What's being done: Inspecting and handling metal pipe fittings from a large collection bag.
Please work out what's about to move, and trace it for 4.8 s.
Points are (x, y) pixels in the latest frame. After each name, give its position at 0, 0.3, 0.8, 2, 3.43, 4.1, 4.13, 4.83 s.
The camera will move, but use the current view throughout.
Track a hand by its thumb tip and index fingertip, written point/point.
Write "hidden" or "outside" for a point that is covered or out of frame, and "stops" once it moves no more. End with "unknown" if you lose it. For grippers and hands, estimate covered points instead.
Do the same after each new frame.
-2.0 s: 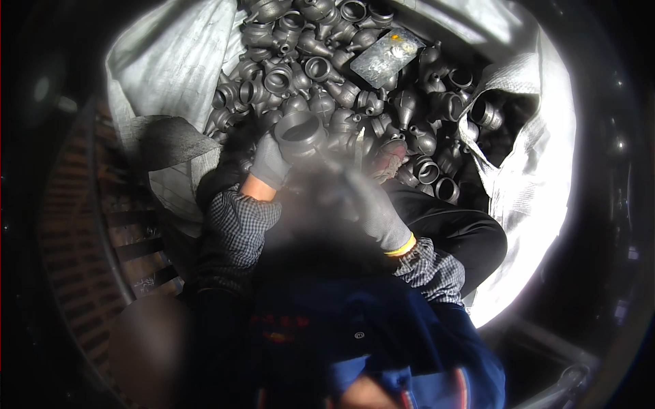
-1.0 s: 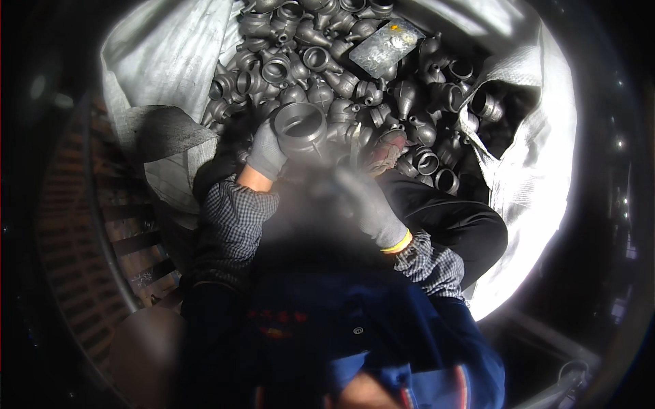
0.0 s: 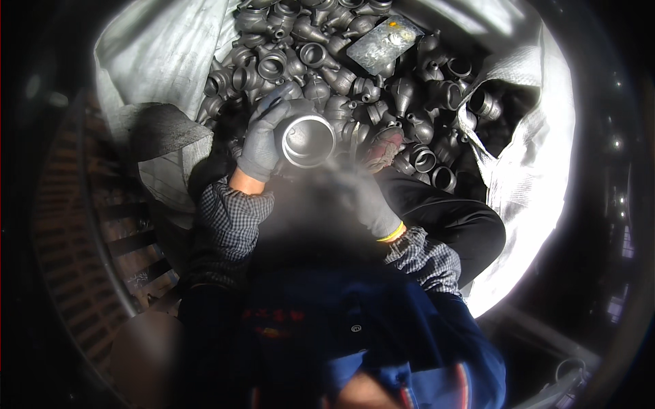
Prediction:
gray metal pipe fitting: (305, 137) (266, 126) (47, 259) hidden hidden hidden hidden hidden
gray metal pipe fitting: hidden hidden hidden (259, 159) (316, 121) (313, 117) (313, 118) (316, 129)
thin metal scraping tool: (342, 154) (363, 143) (349, 147) (352, 141) (378, 126) (382, 124) (381, 124) (373, 128)
left hand: (286, 106)/(295, 89) (224, 105)/(231, 85) (45, 276)/(39, 271) (243, 156)/(241, 149) (285, 121)/(291, 102) (273, 115)/(274, 92) (272, 115)/(274, 91) (279, 109)/(284, 91)
right hand: (334, 177)/(325, 170) (346, 165)/(337, 158) (346, 174)/(335, 161) (349, 171)/(339, 156) (351, 137)/(343, 135) (350, 135)/(343, 134) (348, 135)/(341, 133) (355, 137)/(337, 139)

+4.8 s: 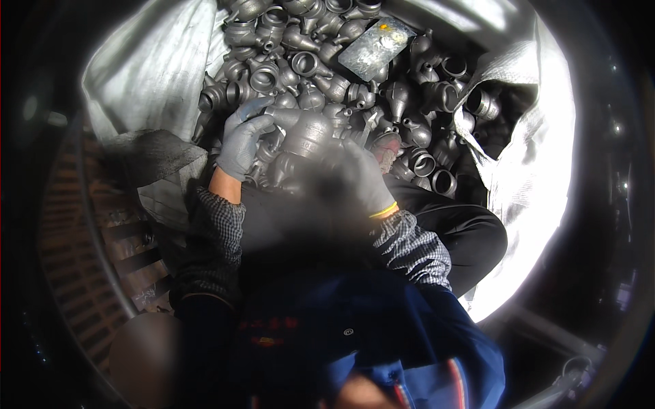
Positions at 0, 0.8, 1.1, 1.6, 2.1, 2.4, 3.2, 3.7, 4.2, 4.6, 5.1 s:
gray metal pipe fitting: (307, 137) (320, 150) (311, 150) (279, 120) (294, 133) (284, 126) (284, 129) (289, 127) (292, 130) (297, 132) (302, 139)
thin metal scraping tool: (366, 133) (371, 108) (390, 106) (301, 159) (321, 162) (304, 155) (301, 157) (313, 153) (312, 150) (314, 149) (321, 154)
left hand: (269, 120)/(274, 102) (305, 125)/(315, 116) (283, 119)/(312, 119) (249, 111)/(270, 101) (265, 111)/(281, 96) (264, 111)/(284, 105) (262, 108)/(285, 104) (253, 114)/(289, 101) (261, 114)/(297, 104) (263, 115)/(295, 109) (271, 111)/(297, 107)
right hand: (348, 143)/(331, 146) (341, 123)/(339, 122) (356, 120)/(344, 114) (311, 175)/(311, 173) (321, 175)/(318, 165) (319, 171)/(316, 154) (318, 173)/(311, 159) (325, 174)/(320, 149) (343, 180)/(333, 152) (345, 179)/(330, 150) (350, 171)/(338, 154)

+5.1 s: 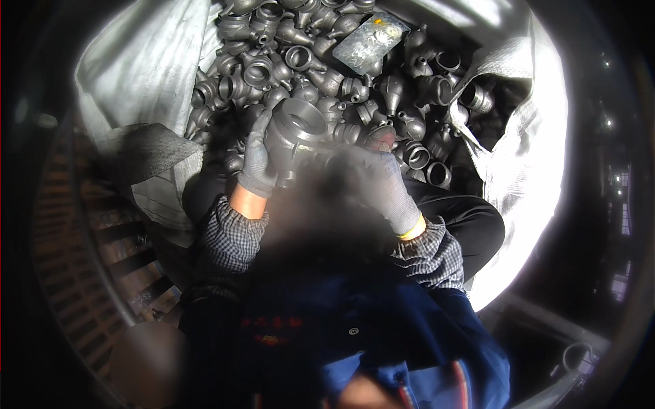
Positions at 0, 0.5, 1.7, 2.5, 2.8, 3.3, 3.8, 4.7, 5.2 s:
gray metal pipe fitting: (296, 135) (291, 129) (295, 131) (304, 135) (310, 144) stops
thin metal scraping tool: (315, 150) (319, 144) (319, 146) (329, 143) (325, 141) (344, 141) (338, 135) (348, 139) (340, 143)
left hand: (265, 108)/(291, 103) (261, 109)/(288, 101) (266, 110)/(288, 106) (276, 114)/(299, 113) (296, 124)/(321, 121) (294, 122)/(321, 118) (293, 120)/(316, 117) (294, 118)/(323, 119) (294, 121)/(318, 119)
right hand: (345, 167)/(333, 150) (344, 166)/(332, 144) (346, 166)/(339, 153) (338, 156)/(348, 118) (320, 163)/(325, 144) (326, 163)/(327, 142) stops

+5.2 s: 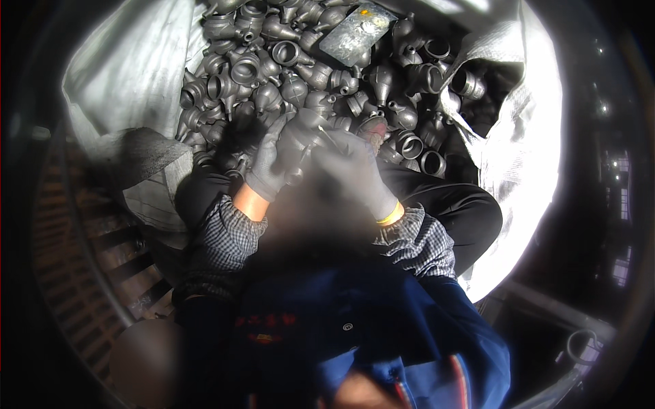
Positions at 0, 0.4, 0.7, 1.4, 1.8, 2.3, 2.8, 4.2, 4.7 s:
gray metal pipe fitting: (302, 139) (291, 128) (285, 124) (301, 126) (275, 139) (57, 274) hidden hidden hidden
thin metal scraping tool: (327, 137) (352, 131) (311, 146) (360, 130) (352, 140) (342, 153) (333, 166) (311, 156) (317, 148)
left hand: (281, 117)/(304, 114) (261, 111)/(283, 104) (259, 107)/(262, 95) (271, 116)/(268, 106) (232, 136)/(236, 126) (52, 288)/(44, 284) (72, 189)/(71, 171) (261, 112)/(282, 105) (262, 109)/(286, 99)
right hand: (319, 158)/(316, 136) (332, 141)/(331, 132) (323, 154)/(315, 153) (335, 149)/(326, 153) (332, 155)/(321, 164) (322, 169)/(310, 164) (331, 182)/(318, 176) (325, 163)/(321, 152) (319, 166)/(316, 152)

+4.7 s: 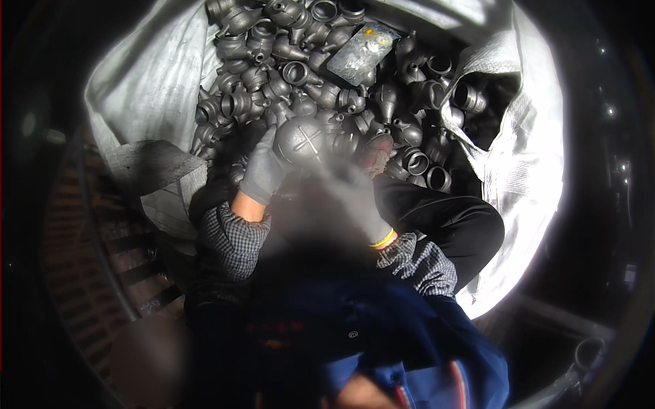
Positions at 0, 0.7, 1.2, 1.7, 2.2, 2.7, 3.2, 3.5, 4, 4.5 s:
gray metal pipe fitting: (302, 142) (304, 146) (293, 154) (291, 157) (294, 161) (290, 158) (291, 157) (306, 158) (312, 161) (312, 162)
thin metal scraping tool: (322, 164) (335, 163) (318, 171) (313, 165) (312, 168) (315, 173) (316, 174) (327, 149) (335, 153) (331, 153)
left hand: (271, 126)/(294, 118) (277, 143)/(290, 122) (270, 126)/(283, 123) (274, 130)/(284, 129) (276, 130)/(284, 128) (282, 135)/(285, 134) (284, 136)/(285, 135) (298, 142)/(303, 139) (304, 146)/(310, 141) (307, 149)/(312, 145)
right hand: (325, 181)/(322, 168) (339, 182)/(338, 162) (322, 196)/(322, 172) (334, 188)/(325, 165) (336, 192)/(323, 167) (337, 189)/(325, 172) (335, 191)/(327, 175) (314, 186)/(337, 149) (317, 179)/(337, 147) (314, 189)/(340, 153)

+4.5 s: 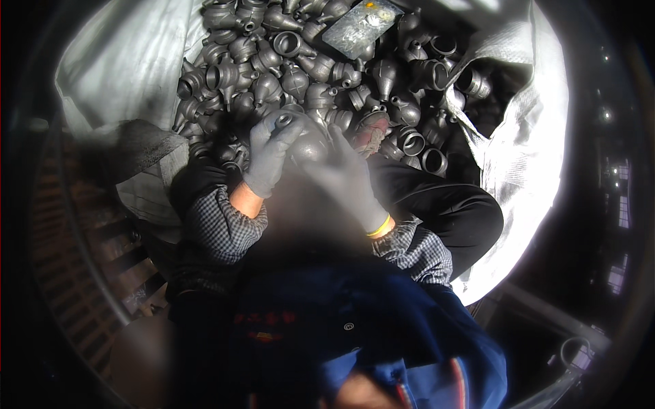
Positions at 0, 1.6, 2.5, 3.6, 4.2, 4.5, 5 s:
gray metal pipe fitting: (305, 140) (294, 129) (187, 145) hidden hidden hidden hidden
gray metal pipe fitting: (222, 77) (222, 77) (222, 77) hidden (238, 86) (295, 76) (299, 117)
thin metal scraping tool: (325, 130) (363, 129) (346, 144) (329, 154) (326, 146) (331, 145) (339, 142)
left hand: (300, 125)/(306, 121) (265, 104)/(268, 97) (144, 168)/(141, 157) (210, 55)/(208, 50) (233, 79)/(237, 79) (272, 82)/(280, 74) (290, 140)/(297, 129)
right hand: (306, 169)/(335, 130) (340, 146)/(328, 150) (332, 158)/(322, 157) (327, 169)/(317, 162) (324, 164)/(316, 157) (329, 151)/(323, 143) (321, 162)/(318, 144)

